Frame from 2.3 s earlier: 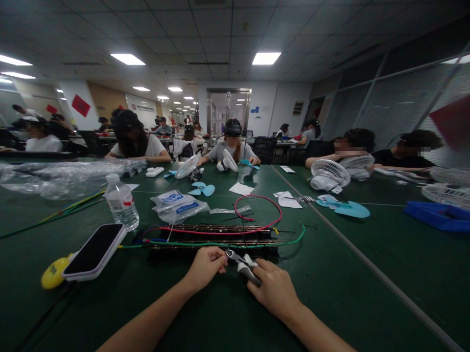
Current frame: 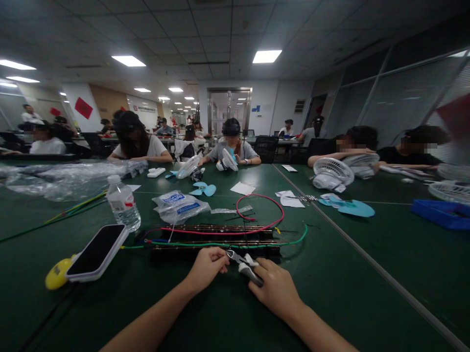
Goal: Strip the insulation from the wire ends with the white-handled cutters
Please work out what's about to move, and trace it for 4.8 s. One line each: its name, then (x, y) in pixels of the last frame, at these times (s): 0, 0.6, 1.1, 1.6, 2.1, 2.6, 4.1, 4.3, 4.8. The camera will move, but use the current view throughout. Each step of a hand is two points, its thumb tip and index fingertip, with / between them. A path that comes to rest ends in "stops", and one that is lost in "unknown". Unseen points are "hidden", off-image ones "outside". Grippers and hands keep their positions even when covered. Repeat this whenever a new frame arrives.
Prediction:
right hand: (255, 279)/(251, 272) (256, 279)/(251, 271) (257, 279)/(253, 275) (258, 282)/(252, 273) (260, 282)/(255, 269) (259, 283)/(253, 258) (264, 284)/(259, 266) (264, 283)/(259, 261) (262, 284)/(257, 263)

